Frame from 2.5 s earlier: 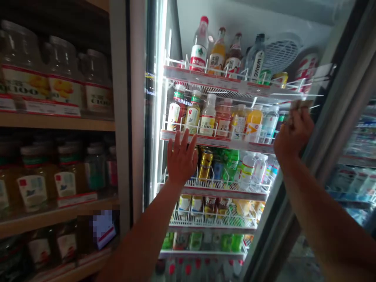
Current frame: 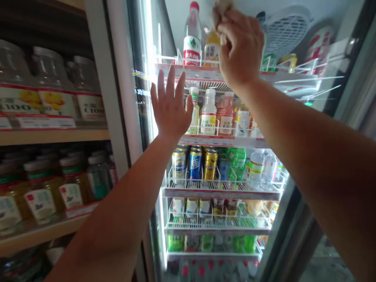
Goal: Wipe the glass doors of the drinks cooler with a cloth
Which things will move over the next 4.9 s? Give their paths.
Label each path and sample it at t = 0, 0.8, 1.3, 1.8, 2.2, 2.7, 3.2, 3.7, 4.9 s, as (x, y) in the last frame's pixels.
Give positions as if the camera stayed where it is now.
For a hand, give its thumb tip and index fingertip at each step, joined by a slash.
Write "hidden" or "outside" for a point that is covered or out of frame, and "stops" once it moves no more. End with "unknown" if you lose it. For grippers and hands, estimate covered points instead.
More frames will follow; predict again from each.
crumpled beige cloth: (222, 11) (206, 46) (239, 32) (297, 16) (230, 57) (241, 55) (263, 53) (271, 78) (204, 161)
right hand: (221, 49)/(211, 36) (216, 74)/(205, 62) (240, 71)/(231, 52) (286, 44)/(282, 18) (236, 86)/(225, 76) (251, 84)/(241, 69) (258, 91)/(252, 72) (263, 110)/(259, 88) (219, 172)/(208, 167)

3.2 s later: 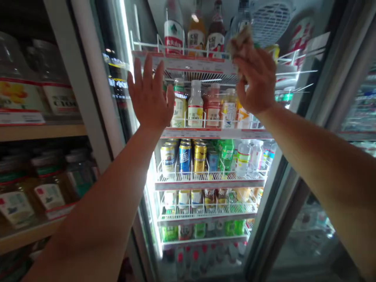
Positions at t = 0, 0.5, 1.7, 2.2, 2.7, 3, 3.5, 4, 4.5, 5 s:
crumpled beige cloth: (241, 42) (249, 68) (189, 154) (185, 162) (173, 165) (172, 155) (171, 157) (191, 161) (199, 160) (207, 160)
right hand: (239, 82)/(233, 62) (244, 101)/(239, 78) (205, 163)/(192, 158) (198, 173)/(183, 170) (187, 175)/(173, 171) (184, 167)/(171, 163) (185, 168)/(172, 163) (205, 170)/(192, 164) (211, 168)/(202, 162) (220, 169)/(210, 164)

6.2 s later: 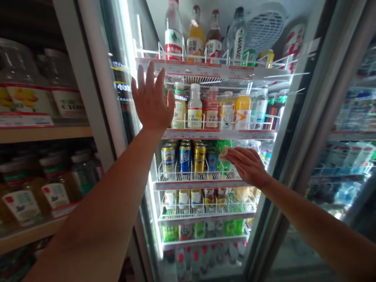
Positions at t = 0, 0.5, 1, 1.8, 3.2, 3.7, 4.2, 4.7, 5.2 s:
crumpled beige cloth: (224, 154) (219, 155) (193, 149) (161, 149) (186, 158) (193, 160) (206, 150) (224, 135) (244, 142)
left hand: (173, 93)/(164, 69) (173, 93)/(164, 69) (174, 93)/(164, 70) (174, 93)/(167, 71) (174, 94)/(165, 72) (174, 93)/(165, 71) (177, 110)/(175, 88) (177, 117)/(173, 97) (181, 148)/(182, 131)
right hand: (233, 164)/(227, 157) (228, 166)/(222, 158) (203, 161)/(192, 152) (172, 161)/(159, 155) (198, 167)/(187, 160) (205, 167)/(195, 160) (215, 161)/(207, 154) (229, 150)/(225, 140) (248, 156)/(247, 145)

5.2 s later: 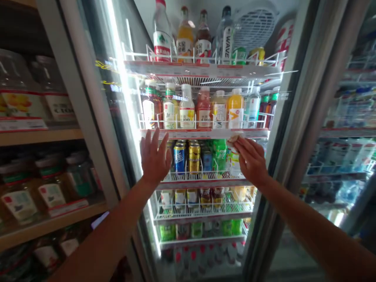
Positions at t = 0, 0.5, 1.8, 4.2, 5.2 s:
crumpled beige cloth: (233, 142) (233, 153) (239, 159) hidden hidden
framed glass cooler door: (199, 144) (199, 144) (199, 144) (294, 260) (276, 277)
left hand: (170, 149)/(169, 132) (173, 160)/(170, 145) (175, 159)/(169, 144) unknown
right hand: (238, 155)/(233, 145) (242, 163)/(238, 154) (247, 170)/(243, 162) unknown

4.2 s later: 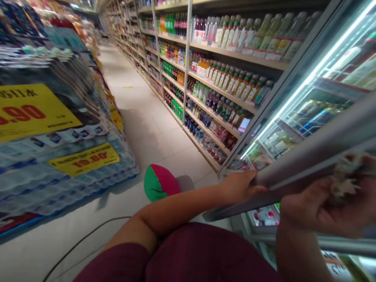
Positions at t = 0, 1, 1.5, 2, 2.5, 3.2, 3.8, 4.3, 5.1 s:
crumpled beige cloth: (348, 175) (278, 152) (282, 152) (250, 136) (265, 66) (208, 65) (212, 78) (208, 70) (225, 58)
framed glass cooler door: (303, 153) (295, 109) (306, 118) (299, 87) (247, 81) (223, 58) (220, 65) (218, 57) (221, 58)
left hand: (271, 193)/(256, 185) (244, 180)/(238, 152) (246, 182)/(241, 154) (225, 166)/(222, 146) (206, 134)/(201, 119) (181, 86)/(168, 74) (179, 77)/(172, 72) (182, 76)/(177, 63) unknown
right hand: (307, 177)/(355, 175) (264, 164)/(269, 161) (266, 165)/(270, 162) (238, 150)/(237, 145) (242, 94)/(260, 70) (205, 82)/(203, 67) (215, 89)/(211, 80) (209, 80)/(206, 70) (225, 71)/(226, 57)

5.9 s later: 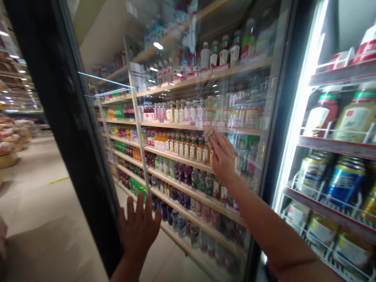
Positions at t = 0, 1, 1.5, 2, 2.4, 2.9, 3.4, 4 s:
crumpled beige cloth: (210, 136) (215, 95) (215, 86) (196, 67) (220, 44) (218, 49) (203, 52) (215, 62)
framed glass cooler door: (179, 145) (179, 144) (175, 135) stops
left hand: (158, 208)/(151, 195) (155, 148)/(144, 128) (167, 134)/(156, 103) (169, 134)/(157, 104) (169, 135)/(159, 106) (165, 76)/(151, 37) (170, 76)/(152, 39) (167, 77)/(151, 42)
right hand: (216, 150)/(210, 135) (216, 117)/(209, 96) (216, 110)/(207, 88) (203, 93)/(192, 75) (220, 68)/(214, 51) (217, 74)/(211, 54) (207, 77)/(199, 58) (213, 80)/(212, 54)

